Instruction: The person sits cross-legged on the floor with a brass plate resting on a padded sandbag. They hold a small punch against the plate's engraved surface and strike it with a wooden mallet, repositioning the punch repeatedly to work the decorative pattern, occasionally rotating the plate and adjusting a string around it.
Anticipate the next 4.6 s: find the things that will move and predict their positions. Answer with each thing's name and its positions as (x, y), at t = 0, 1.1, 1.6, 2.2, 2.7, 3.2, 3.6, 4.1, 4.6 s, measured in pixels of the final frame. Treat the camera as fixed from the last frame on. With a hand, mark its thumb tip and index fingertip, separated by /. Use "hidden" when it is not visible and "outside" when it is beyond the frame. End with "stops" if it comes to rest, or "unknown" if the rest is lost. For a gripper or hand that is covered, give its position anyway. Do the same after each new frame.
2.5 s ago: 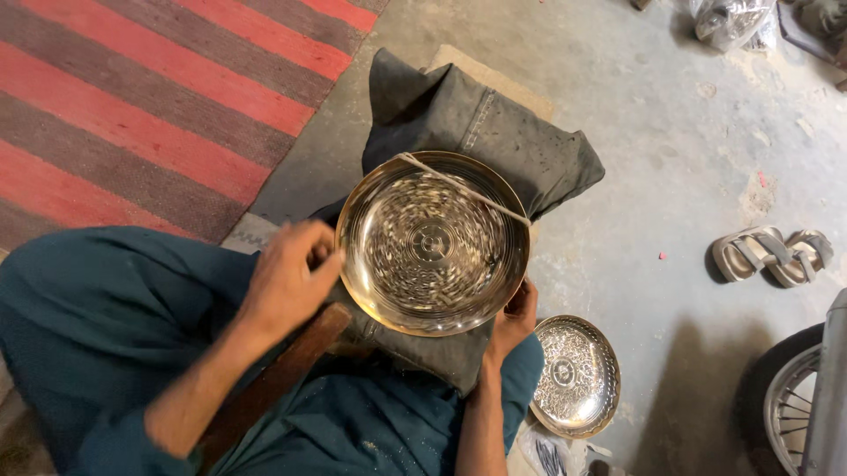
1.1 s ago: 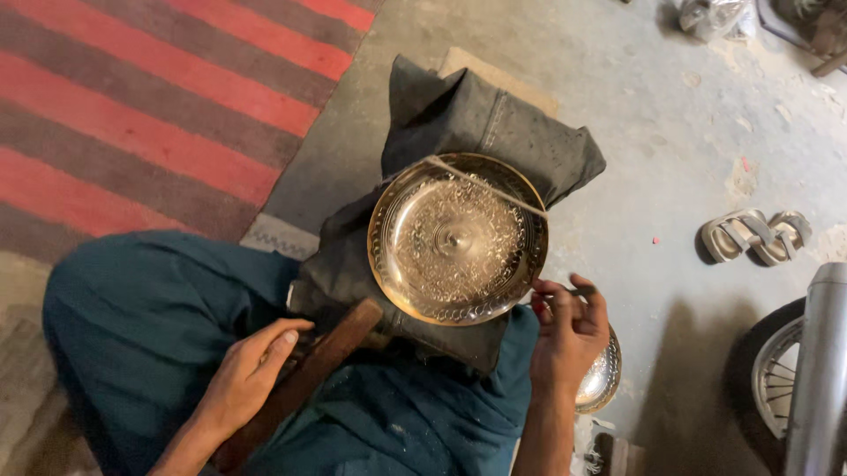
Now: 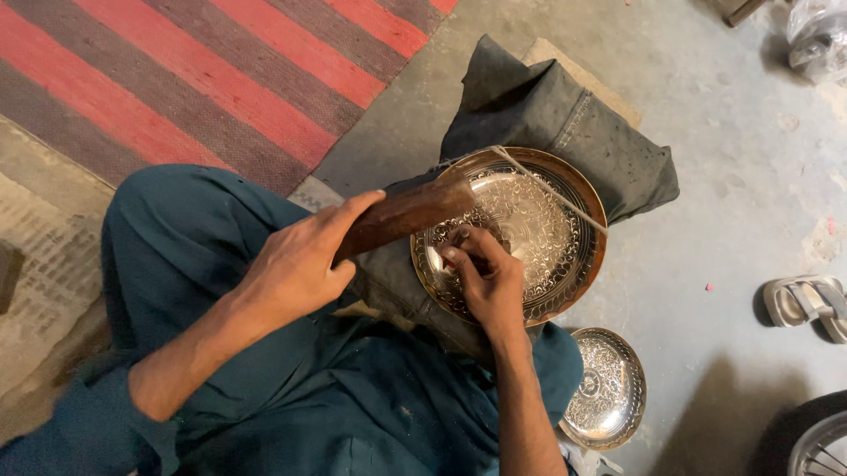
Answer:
dark wooden mallet stick: (371, 229) (374, 211) (350, 213) (351, 212) (365, 209) (354, 206) (353, 219) (383, 195) (349, 189)
left hand: (349, 263)/(376, 194) (351, 237)/(386, 175) (344, 220)/(386, 178) (340, 221)/(382, 178) (344, 226)/(380, 176) (340, 219)/(380, 173) (336, 247)/(361, 186) (359, 221)/(409, 160) (353, 195)/(405, 166)
right hand: (450, 251)/(456, 230) (452, 251)/(460, 233) (454, 249)/(461, 228) (455, 249)/(461, 230) (452, 250)/(457, 228) (450, 250)/(452, 234) (462, 252)/(468, 233) stops

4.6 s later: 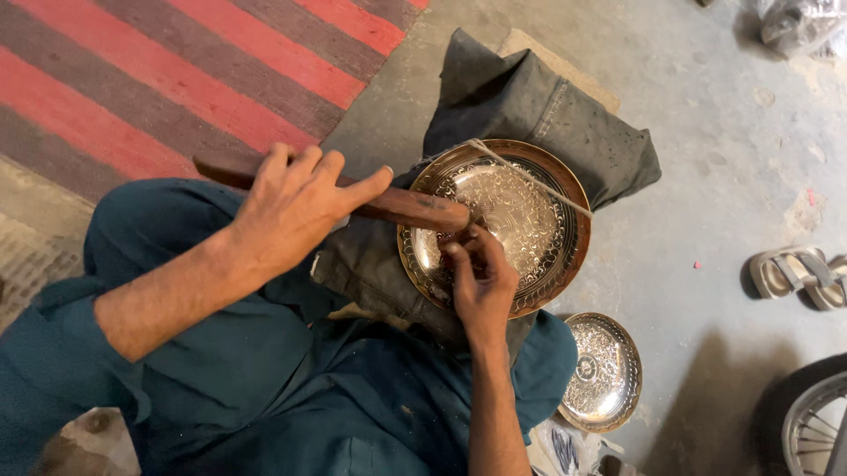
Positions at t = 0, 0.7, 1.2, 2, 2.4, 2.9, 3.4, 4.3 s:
dark wooden mallet stick: (333, 192) (369, 203) (352, 200) (351, 199) (349, 199) (339, 194) (343, 238) (396, 184)
left hand: (338, 198)/(388, 165) (350, 217)/(396, 164) (350, 207)/(392, 169) (344, 208)/(391, 169) (341, 200)/(391, 170) (341, 212)/(377, 170) (335, 264)/(353, 208) (366, 185)/(426, 159)

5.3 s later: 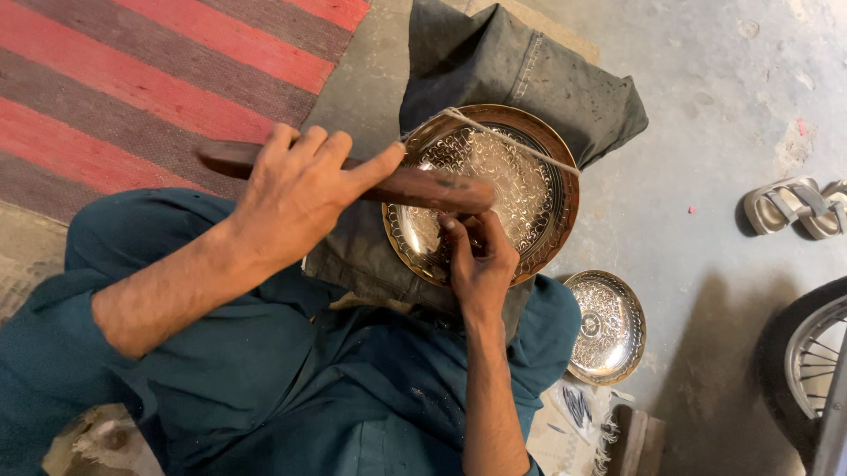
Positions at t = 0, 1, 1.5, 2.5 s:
dark wooden mallet stick: (347, 177) (344, 177) (368, 171) (315, 248)
small metal punch: (459, 218) (459, 221) (458, 215) (531, 236)
left hand: (344, 179)/(397, 142) (341, 183)/(382, 147) (347, 189)/(383, 139) (317, 284)/(312, 218)
right hand: (451, 221)/(458, 210) (452, 220)/(456, 208) (449, 219)/(453, 205) (529, 236)/(538, 227)

